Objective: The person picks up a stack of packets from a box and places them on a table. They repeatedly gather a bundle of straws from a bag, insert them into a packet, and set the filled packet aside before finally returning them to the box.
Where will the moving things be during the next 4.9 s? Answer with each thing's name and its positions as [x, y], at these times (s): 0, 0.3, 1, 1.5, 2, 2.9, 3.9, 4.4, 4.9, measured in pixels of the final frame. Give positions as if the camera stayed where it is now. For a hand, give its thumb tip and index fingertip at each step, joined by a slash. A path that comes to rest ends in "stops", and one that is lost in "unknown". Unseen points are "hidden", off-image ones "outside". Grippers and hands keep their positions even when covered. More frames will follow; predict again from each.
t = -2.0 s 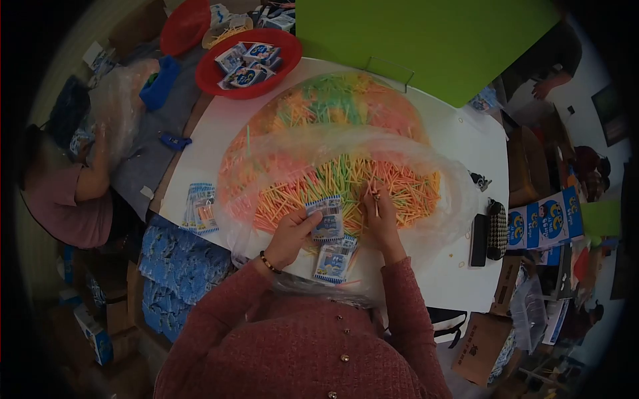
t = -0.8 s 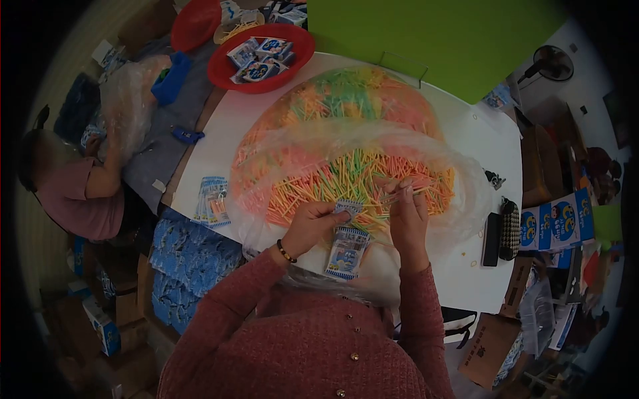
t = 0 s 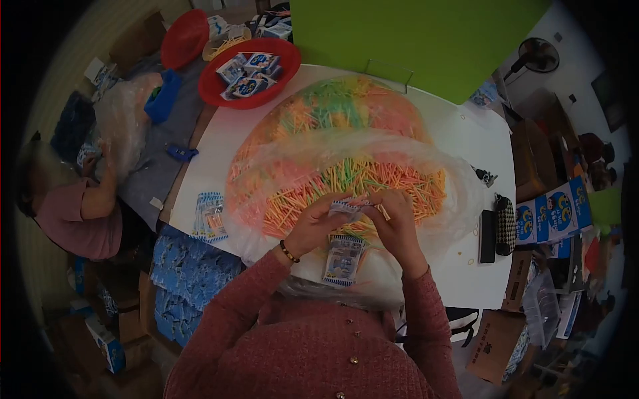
blue and white packet: [344, 208] [330, 213] [343, 216] [346, 218] [350, 209] [342, 206] [213, 209] stops
blue and white packet: [343, 259] [343, 259] [343, 259] [343, 259] [343, 259] [343, 259] [343, 259] [343, 259] [313, 237]
bundle of colored straws: hidden hidden [402, 189] [372, 197] [360, 206] hidden hidden hidden hidden
left hand: [345, 221]/[349, 195] [344, 227]/[348, 211] [343, 226]/[349, 215] [345, 228]/[349, 219] [339, 219]/[345, 201] [341, 214]/[342, 197] [333, 256]/[323, 250] [335, 252]/[325, 250] [307, 234]/[309, 219]
right hand: [363, 213]/[365, 197] [373, 218]/[373, 212] [395, 196]/[398, 187] [368, 204]/[383, 175] [364, 208]/[366, 195] [363, 210]/[364, 205] [324, 282]/[325, 279] [409, 217]/[411, 208] [349, 223]/[341, 212]

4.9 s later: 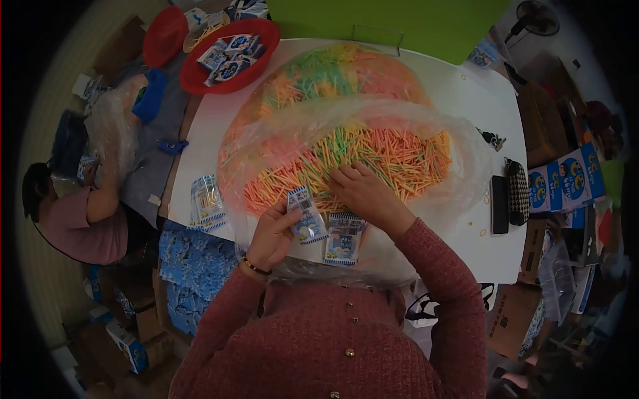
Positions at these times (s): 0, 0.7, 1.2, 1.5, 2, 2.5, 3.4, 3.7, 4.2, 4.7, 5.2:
blue and white packet: [307, 215] [326, 196] [329, 204] [329, 201] [328, 196] [319, 193] [204, 200] stops
blue and white packet: [343, 239] [343, 239] [343, 239] [343, 239] [343, 239] [343, 239] [343, 239] [343, 239] [339, 225] [319, 184] [325, 192]
bundle of colored straws: hidden [391, 160] [387, 168] [350, 182] [333, 189] hidden hidden hidden hidden hidden hidden
bundle of colored straws: hidden hidden hidden hidden hidden hidden hidden hidden [379, 172] [390, 162] [397, 152]
left hand: [299, 212]/[301, 197] [318, 194]/[325, 182] [327, 202]/[334, 197] [330, 206]/[337, 195] [330, 201]/[338, 184] [318, 197]/[318, 176] [343, 238]/[328, 222] [340, 234]/[327, 218] [321, 218]/[327, 198] [311, 179]/[321, 170] [321, 188]/[330, 184]
right hand: [344, 197]/[335, 185] [394, 155]/[387, 150] [393, 164]/[382, 163] [349, 182]/[339, 181] [338, 197]/[339, 171] [343, 196]/[343, 189] [332, 199]/[333, 189] [339, 199]/[339, 194] [375, 172]/[373, 159] [399, 145]/[392, 140] [394, 153]/[388, 148]

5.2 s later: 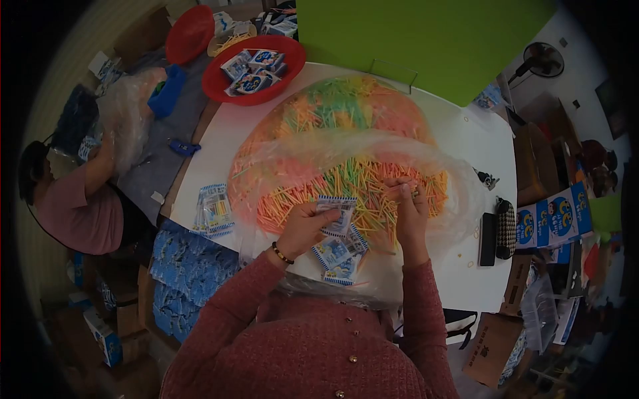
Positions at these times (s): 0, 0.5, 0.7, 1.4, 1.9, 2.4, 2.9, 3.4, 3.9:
blue and white packet: [334, 215] [330, 210] [339, 214] [343, 217] [351, 208] [352, 216] [350, 203] [344, 207] [341, 228]
bundle of colored straws: [402, 187] [395, 195] [397, 200] [366, 207] [369, 195] [367, 204] [355, 198] hidden hidden
left hand: [330, 211]/[339, 209] [326, 205]/[340, 203] [335, 217]/[345, 216] [343, 226]/[350, 222] [345, 213]/[355, 203] [353, 222]/[360, 213] [351, 211]/[356, 197] [348, 214]/[353, 194] [338, 210]/[340, 190]
right hand: [400, 186]/[395, 182] [386, 195]/[381, 192] [406, 192]/[398, 186] [372, 205]/[362, 201] [370, 197]/[361, 195] [359, 207]/[354, 203] [363, 213]/[365, 191] [367, 208]/[367, 201] [355, 223]/[355, 213]

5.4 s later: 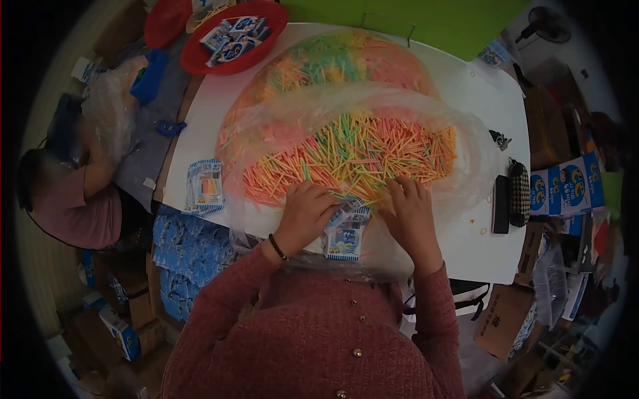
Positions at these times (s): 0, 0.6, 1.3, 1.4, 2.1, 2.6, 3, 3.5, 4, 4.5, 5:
blue and white packet: [346, 221] [342, 221] [332, 190] [338, 193] [347, 186] [355, 164] [333, 173] [206, 168] stops
blue and white packet: hidden hidden [334, 231] [334, 231] [334, 231] [334, 231] [334, 231] [334, 231] [334, 231] [329, 223] [321, 207]
bundle of colored straws: hidden [385, 171] [404, 154] [404, 153] [372, 165] [368, 170] hidden hidden hidden hidden hidden
left hand: [335, 215]/[334, 203] [338, 232]/[345, 227] [325, 182]/[337, 179] [326, 182]/[338, 180] [338, 191]/[346, 185] [346, 173]/[354, 149] [308, 182]/[306, 164] [227, 174]/[208, 165] [327, 224]/[312, 218] [319, 221]/[316, 210] [318, 203]/[320, 190]
right hand: [388, 205]/[392, 183] [383, 180]/[383, 176] [410, 143]/[404, 136] [402, 149]/[397, 142] [363, 172]/[356, 167] [377, 164]/[379, 152] [371, 172]/[371, 159] [414, 185]/[414, 181] [339, 148]/[358, 142] [366, 152]/[368, 149] [369, 154]/[372, 142]

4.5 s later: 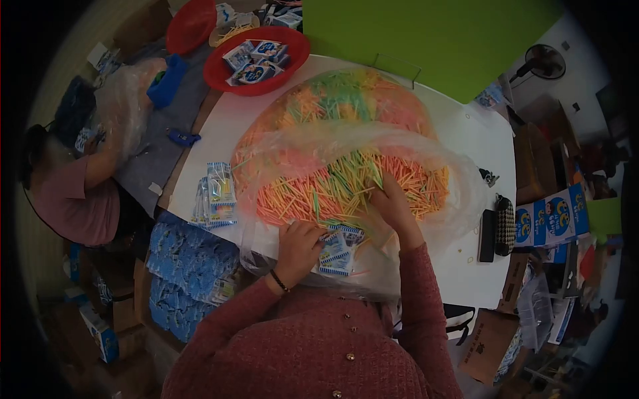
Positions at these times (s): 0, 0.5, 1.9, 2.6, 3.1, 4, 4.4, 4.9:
blue and white packet: [337, 245] [333, 231] [354, 220] [363, 201] [304, 219] [224, 188] stops
bundle of colored straws: [377, 180] [377, 184] [391, 204] [365, 198] hidden hidden hidden hidden
left hand: [325, 244]/[323, 234] [327, 227]/[329, 216] [348, 225]/[353, 218] [355, 215]/[365, 191] [296, 214]/[284, 190] [339, 248]/[323, 243] [335, 249]/[322, 245] [331, 247]/[322, 242]
right hand: [371, 185]/[373, 182] [374, 187]/[377, 176] [392, 200]/[384, 196] [375, 209]/[380, 198] [358, 223]/[361, 217] [356, 198]/[358, 198] [340, 216]/[353, 206] [350, 207]/[357, 204]

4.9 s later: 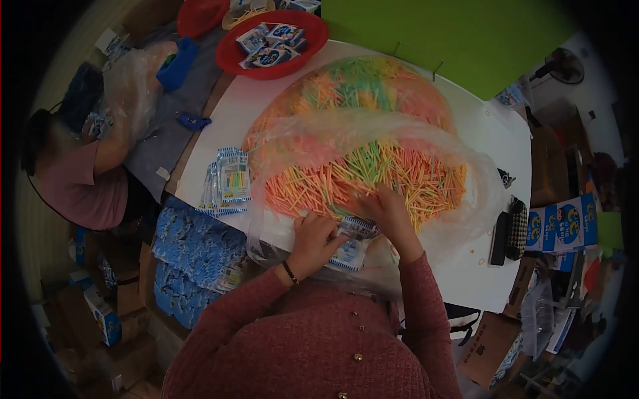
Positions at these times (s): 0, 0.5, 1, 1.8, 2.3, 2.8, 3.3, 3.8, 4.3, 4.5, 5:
blue and white packet: [352, 242] [350, 236] [355, 208] [366, 203] [360, 207] [362, 203] [380, 179] [338, 182] [238, 173] stops
bundle of colored straws: hidden [404, 181] [421, 181] [420, 184] [409, 195] [384, 201] [386, 186] hidden hidden hidden hidden
left hand: [343, 241]/[334, 235] [338, 225]/[341, 217] [350, 203]/[358, 200] [359, 205]/[365, 206] [357, 212]/[363, 210] [361, 212]/[369, 206] [368, 188]/[378, 166] [336, 185]/[334, 166] [252, 177]/[235, 159] [341, 234]/[327, 222] [345, 233]/[340, 227]
right hand: [366, 200]/[372, 197] [399, 184]/[397, 179] [416, 177]/[409, 171] [422, 180]/[415, 176] [415, 191]/[407, 191] [371, 210]/[369, 186] [397, 187]/[401, 182] [419, 190]/[426, 180] [434, 209]/[436, 200] [431, 199]/[431, 188] [436, 201]/[438, 187]

